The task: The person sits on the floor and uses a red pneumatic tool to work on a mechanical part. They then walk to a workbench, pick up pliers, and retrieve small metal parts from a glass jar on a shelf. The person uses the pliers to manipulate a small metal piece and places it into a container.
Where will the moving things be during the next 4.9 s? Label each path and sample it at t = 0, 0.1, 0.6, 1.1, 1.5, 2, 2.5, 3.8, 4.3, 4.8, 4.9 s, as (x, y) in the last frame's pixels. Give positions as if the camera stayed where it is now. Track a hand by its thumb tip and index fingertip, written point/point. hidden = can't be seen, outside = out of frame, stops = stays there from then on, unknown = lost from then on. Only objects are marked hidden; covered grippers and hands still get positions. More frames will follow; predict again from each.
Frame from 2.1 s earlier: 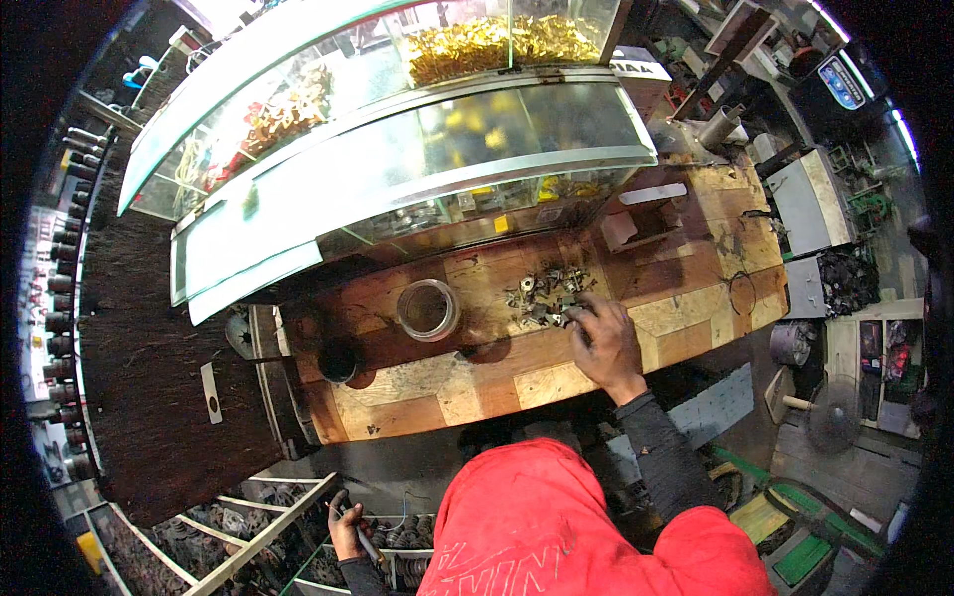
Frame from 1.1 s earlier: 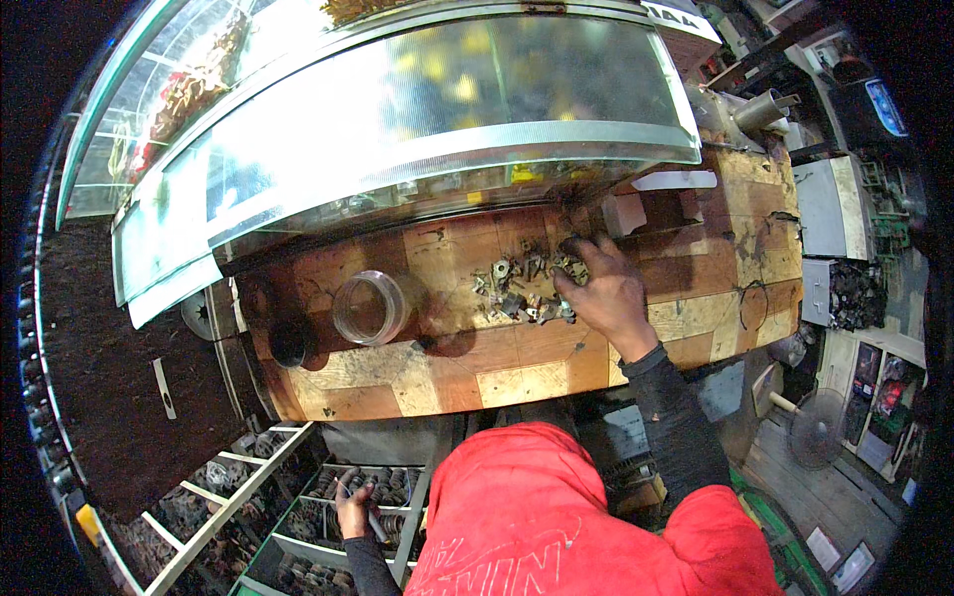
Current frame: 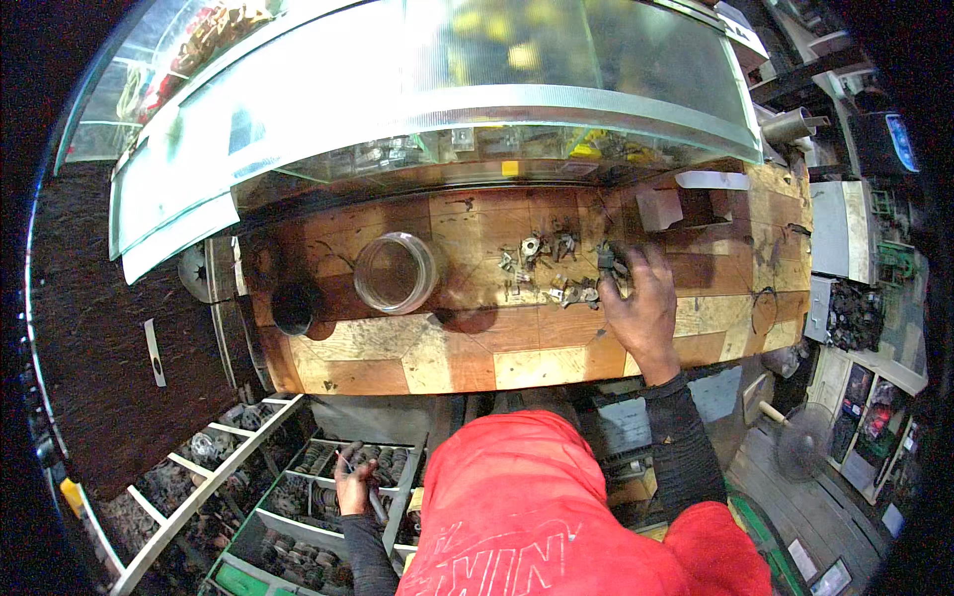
yellow and black pliers: (374, 501) (372, 500) (373, 502) (371, 502) (378, 502) (388, 503) (389, 505) (387, 503) (394, 504) stops
left hand: (372, 465)/(359, 444) (371, 466)/(357, 445) (370, 467)/(357, 446) (368, 465)/(356, 446) (375, 465)/(362, 445) (383, 466)/(371, 444) (383, 470)/(370, 449) (384, 471)/(371, 451) (390, 468)/(377, 449) stops
right hand: (609, 277)/(624, 244) (616, 278)/(630, 246) (642, 300)/(643, 280) (657, 286)/(663, 273) (636, 279)/(641, 263) (593, 268)/(600, 237) (617, 271)/(617, 249) (604, 282)/(605, 263) (580, 264)/(588, 240) (599, 284)/(599, 262) (601, 276)/(603, 255)

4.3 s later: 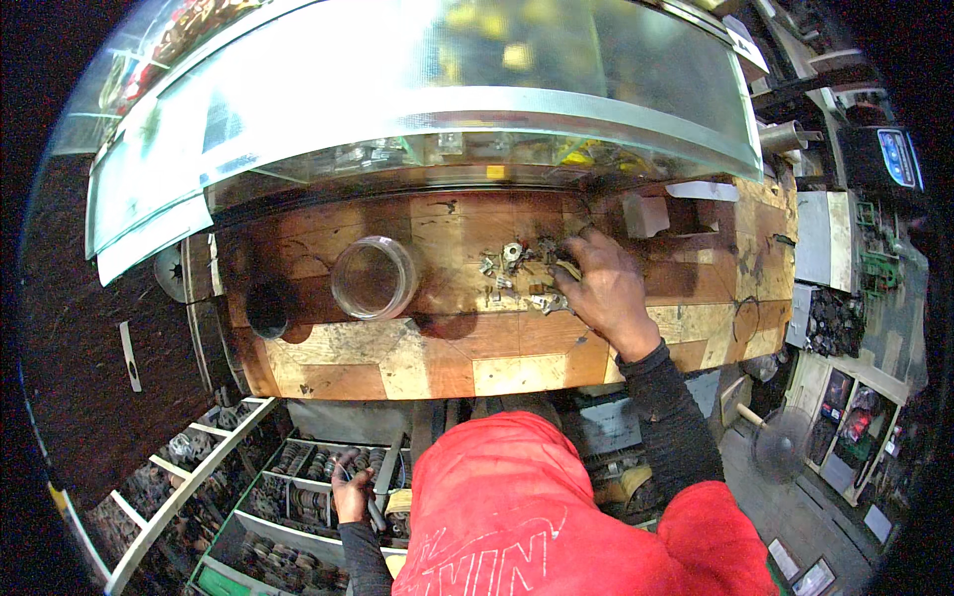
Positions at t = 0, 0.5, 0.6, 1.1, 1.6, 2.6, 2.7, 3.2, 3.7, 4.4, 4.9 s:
yellow and black pliers: (373, 508) (376, 509) (376, 509) (367, 509) (252, 496) (118, 450) (99, 442) (78, 403) (68, 328) (62, 266) (52, 269)
small part with blue wire: hidden hidden hidden (392, 464) (314, 499) hidden hidden hidden hidden hidden hidden
small dark metal piece: hidden (580, 271) (581, 270) (573, 321) (291, 473) hidden hidden hidden (57, 299) hidden hidden
left hand: (368, 472)/(354, 452) (372, 474)/(359, 454) (371, 473)/(359, 453) (364, 465)/(346, 440) (274, 488)/(280, 475) (94, 424)/(100, 424) (80, 422)/(85, 421) (65, 385)/(69, 383) (60, 303)/(63, 302) (59, 248)/(61, 246) (48, 264)/(49, 259)
right hand: (562, 270)/(571, 245) (581, 291)/(582, 268) (584, 283)/(586, 261) (599, 343)/(566, 286) (297, 485)/(285, 466) (66, 418)/(61, 410) unknown

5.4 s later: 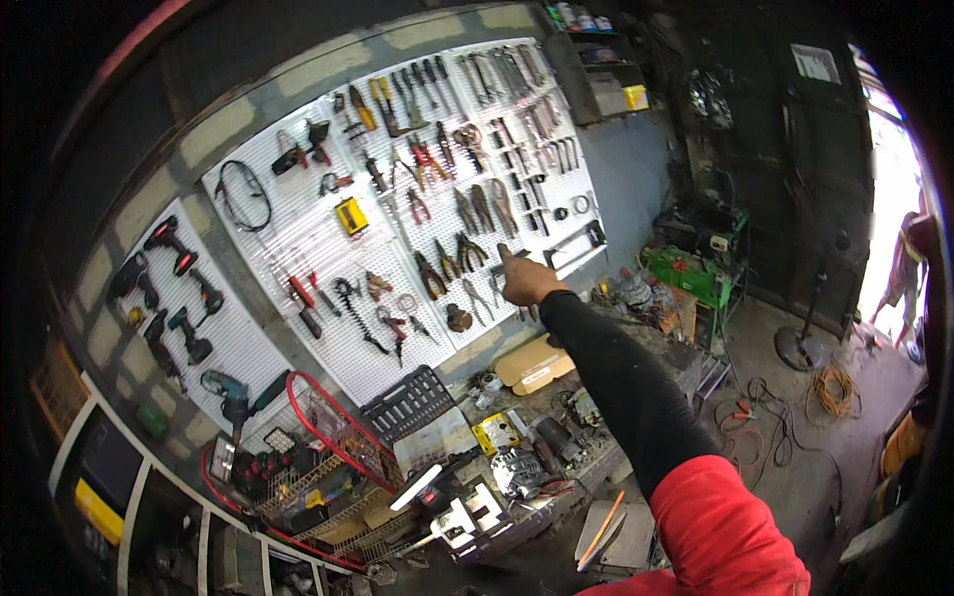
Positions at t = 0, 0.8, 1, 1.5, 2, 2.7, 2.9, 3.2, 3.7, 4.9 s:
yellow and black pliers: outside (550, 559) (547, 574) outside outside hidden hidden hidden hidden hidden
left hand: (464, 588)/(475, 594) (564, 528)/(572, 533) (582, 541)/(588, 551) outside unknown
right hand: (518, 284)/(510, 247) (576, 527)/(578, 518) (588, 548)/(594, 540) outside unknown

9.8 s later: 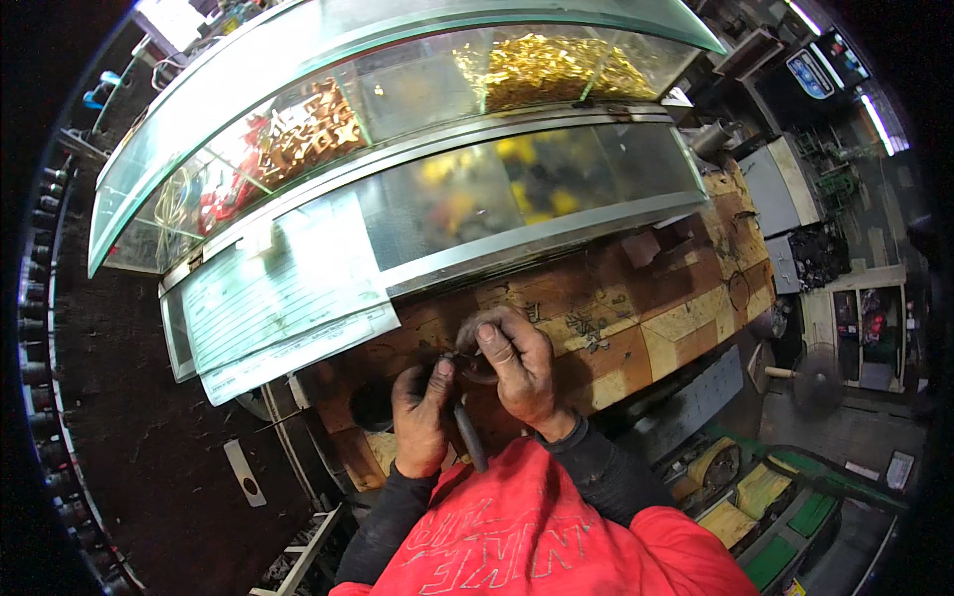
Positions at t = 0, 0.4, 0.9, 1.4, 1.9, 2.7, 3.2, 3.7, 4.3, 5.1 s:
yellow and black pliers: (465, 429) (465, 434) (451, 454) (462, 460) (455, 461) (454, 466) (453, 462) (456, 466) (444, 470) (451, 463)
small part with blue wire: (450, 355) (440, 357) (418, 383) (428, 385) (428, 389) (425, 400) (426, 396) (428, 399) (413, 411) (425, 401)
left hand: (444, 362)/(454, 361) (439, 367)/(443, 360) (417, 397)/(421, 388) (429, 400)/(437, 395) (426, 401)/(433, 395) (425, 407)/(429, 404) (427, 405)/(432, 399) (427, 405)/(430, 401) (412, 416)/(417, 412) (424, 410)/(431, 409)
right hand: (481, 332)/(476, 338) (606, 337)/(633, 299) (570, 336)/(569, 306) (517, 350)/(505, 302) (545, 342)/(533, 288) (513, 347)/(496, 299) (594, 311)/(583, 283) (548, 341)/(539, 309) (533, 328)/(527, 300) (561, 385)/(554, 364)

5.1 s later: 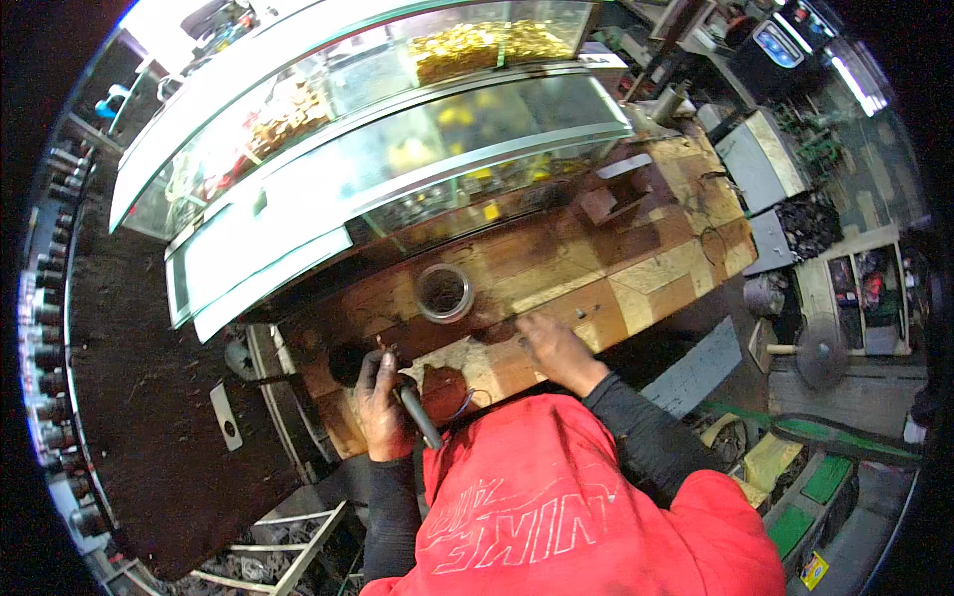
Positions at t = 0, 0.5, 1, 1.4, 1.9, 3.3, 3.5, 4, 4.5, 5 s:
yellow and black pliers: (416, 411) (429, 403) (436, 398) (406, 388) hidden (381, 541) (332, 538) (229, 540) (178, 510) (127, 472)
small part with blue wire: (389, 349) (404, 337) (410, 335) hidden hidden (352, 497) (295, 509) (203, 535) (163, 519) (132, 490)
left hand: (387, 356)/(396, 358) (404, 348)/(410, 349) (410, 341)/(418, 343) (394, 333)/(401, 314) (515, 332)/(523, 352) (354, 505)/(362, 500) (290, 514)/(299, 504) (201, 540)/(205, 532) (160, 521)/(167, 519) (128, 493)/(134, 494)
right hand: (530, 344)/(521, 322) (474, 308)/(468, 286) (551, 319)/(551, 307) (445, 332)/(442, 326) unknown

